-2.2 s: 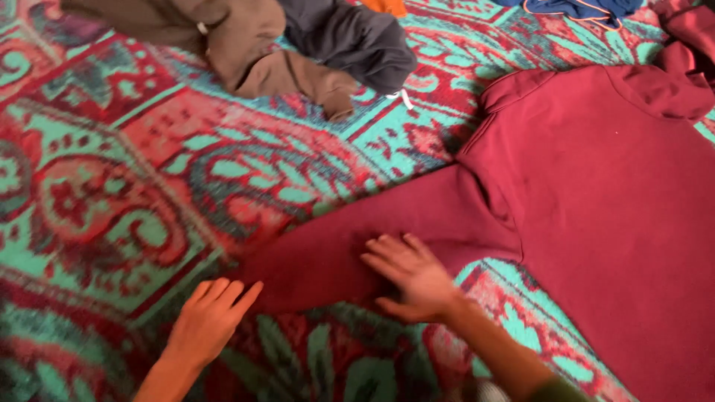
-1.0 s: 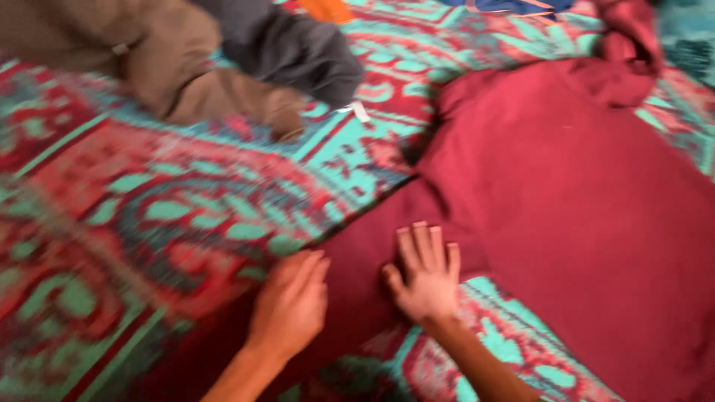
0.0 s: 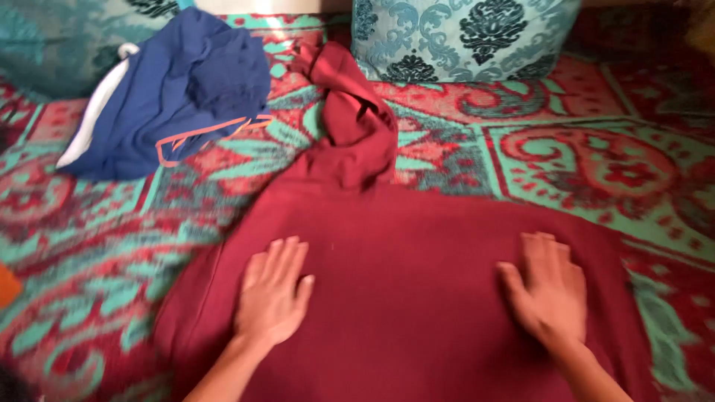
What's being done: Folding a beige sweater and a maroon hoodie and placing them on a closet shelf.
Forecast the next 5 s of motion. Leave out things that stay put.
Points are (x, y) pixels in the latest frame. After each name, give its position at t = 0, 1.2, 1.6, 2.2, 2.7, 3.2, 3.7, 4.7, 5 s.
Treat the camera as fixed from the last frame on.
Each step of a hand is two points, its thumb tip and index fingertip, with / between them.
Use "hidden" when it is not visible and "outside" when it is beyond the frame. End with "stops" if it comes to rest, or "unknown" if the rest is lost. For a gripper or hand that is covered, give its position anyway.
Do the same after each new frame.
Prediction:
maroon zip-up hoodie: (397, 279) (397, 279) (397, 279) (389, 273) (387, 337) (384, 371) (399, 358) (398, 342) (400, 357)
left hand: (315, 280)/(313, 248) (387, 225)/(397, 192) (385, 235)/(405, 194) (390, 203)/(383, 189) (343, 281)/(356, 268) (331, 359)/(345, 331) (436, 308)/(423, 267) (269, 278)/(281, 241) (234, 378)/(241, 343)
right hand: (492, 269)/(511, 236) (512, 216)/(528, 192) (510, 217)/(525, 194) (529, 231)/(532, 213) (591, 347)/(576, 324) outside/(572, 384) (543, 329)/(567, 294) (339, 245)/(344, 236) (362, 352)/(405, 302)

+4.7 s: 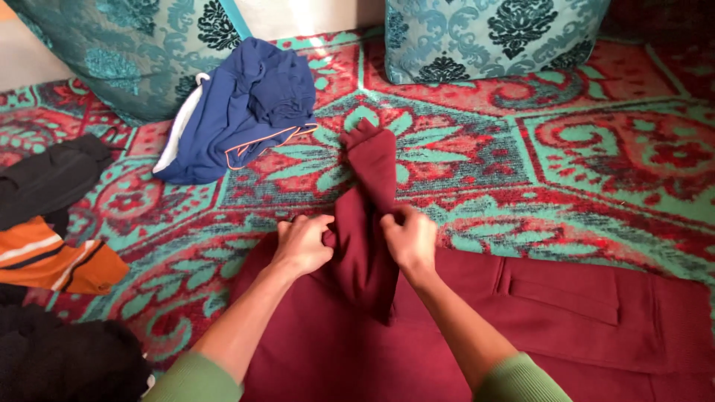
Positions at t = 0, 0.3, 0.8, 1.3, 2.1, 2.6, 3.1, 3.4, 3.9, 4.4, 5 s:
maroon zip-up hoodie: (441, 318) (442, 334) (448, 349) (453, 374) (459, 351) (469, 360) (465, 361) (466, 356) (465, 358) (444, 352) (443, 343)
left hand: (326, 255)/(334, 224) (302, 333)/(307, 304) (304, 335)/(310, 327) (328, 304)/(332, 280) (339, 244)/(338, 252) (354, 236)/(348, 236) (312, 233)/(330, 231) (317, 232)/(332, 231) (313, 234)/(329, 230) (426, 282)/(412, 246) (427, 278)/(427, 247)
right hand: (385, 224)/(390, 217) (410, 307)/(446, 270) (422, 360)/(453, 323) (570, 366)/(571, 359) (670, 351)/(705, 368) (683, 355)/(682, 352) (383, 350)/(401, 349) (382, 335)/(393, 341) (393, 356)/(407, 358) (610, 343)/(614, 368) (713, 352)/outside

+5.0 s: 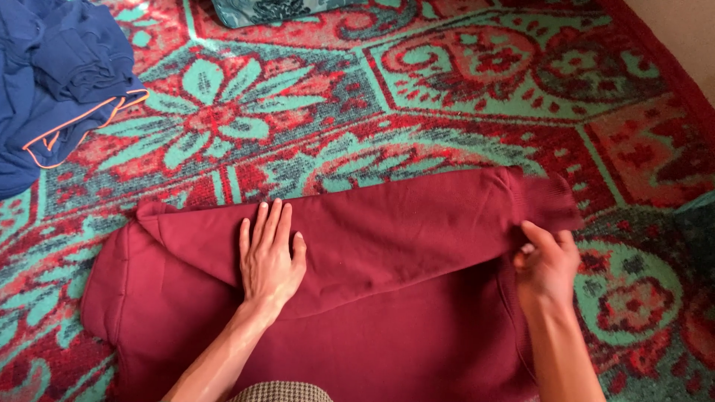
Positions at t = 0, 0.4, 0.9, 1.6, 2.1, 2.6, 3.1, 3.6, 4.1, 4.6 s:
maroon zip-up hoodie: (330, 290) (322, 289) (341, 290) (336, 308) (336, 308) (336, 308) (336, 308) (336, 308) (316, 319) (306, 346)
left hand: (298, 236)/(290, 205) (319, 237)/(301, 207) (197, 225)/(179, 202) (323, 242)/(311, 207) (299, 290)/(280, 256) (286, 375)/(274, 342) (210, 349)/(190, 322) (257, 368)/(241, 336) outside outside
right hand: (522, 225)/(539, 234) (439, 218)/(445, 192) (415, 214)/(428, 177) (448, 230)/(468, 198) (381, 308)/(395, 265) (469, 344)/(485, 311) (372, 368)/(375, 325) (441, 357)/(455, 315) outside/(446, 386) (508, 380)/(475, 374)

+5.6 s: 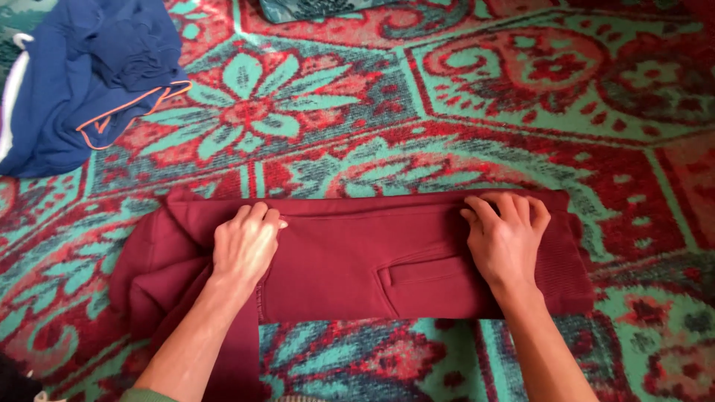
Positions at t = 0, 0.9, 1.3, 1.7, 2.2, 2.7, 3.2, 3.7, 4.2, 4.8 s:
maroon zip-up hoodie: (352, 262) (327, 267) (342, 279) (342, 279) (309, 335) (287, 310) (268, 262) (341, 250) (352, 259) (337, 262)
left hand: (278, 222)/(268, 226) (362, 260)/(360, 222) (362, 258)/(359, 221) (262, 339)/(237, 321) (159, 392)/(181, 364) (178, 294)/(200, 262) (187, 248)/(183, 227) (181, 256)/(168, 247) (144, 303)/(157, 281) (313, 247)/(321, 222)
right hand: (466, 205)/(470, 200) (535, 221)/(547, 196) (441, 254)/(440, 218) (483, 251)/(492, 219) (321, 352)/(323, 299) (223, 270)/(243, 267) (215, 57)/(226, 41) (479, 250)/(494, 241) (563, 246)/(593, 238) (372, 243)/(373, 214)

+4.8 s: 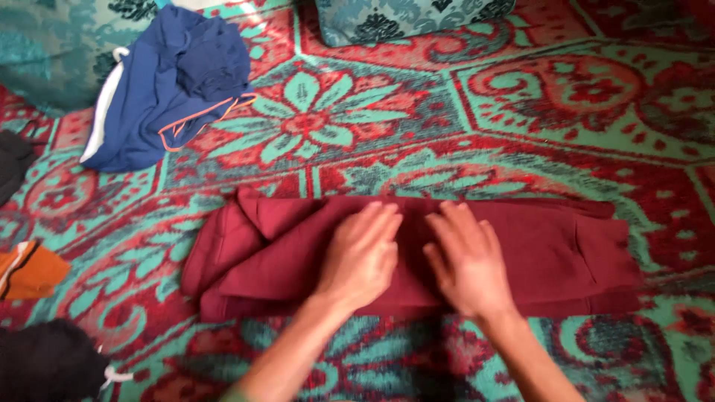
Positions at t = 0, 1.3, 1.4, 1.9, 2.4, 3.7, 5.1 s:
maroon zip-up hoodie: (408, 257) (372, 256) (382, 257) (365, 245) (309, 236) (272, 266) (309, 269)
left hand: (384, 243)/(392, 220) (498, 269)/(512, 246) (550, 274)/(551, 242) (495, 198)/(489, 202) (287, 219)/(280, 211) (275, 246)/(260, 236) (238, 197)/(236, 182)
right hand: (437, 243)/(440, 216) (600, 262)/(595, 266) (607, 257)/(603, 260) (461, 274)/(496, 214) (394, 242)/(401, 205) (340, 253)/(343, 250) (313, 210)/(311, 198)

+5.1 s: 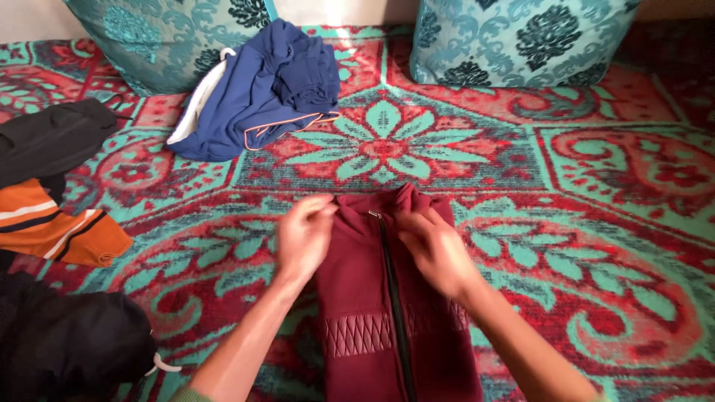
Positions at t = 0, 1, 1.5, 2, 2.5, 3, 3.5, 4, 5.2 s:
maroon zip-up hoodie: (393, 301) (391, 280) (397, 296) (400, 293) (397, 303) (403, 259) (232, 245) hidden hidden
left hand: (325, 212)/(327, 198) (386, 204)/(384, 197) (383, 272)/(347, 218) (393, 284)/(327, 220) (368, 264)/(320, 267) (349, 261)/(361, 256) (172, 263)/(199, 251) unknown
right hand: (401, 241)/(399, 229) (373, 235)/(382, 238) (383, 262)/(391, 262) (383, 230)/(384, 226) (419, 273)/(426, 252) (447, 261)/(437, 265) (354, 281)/(343, 283) unknown

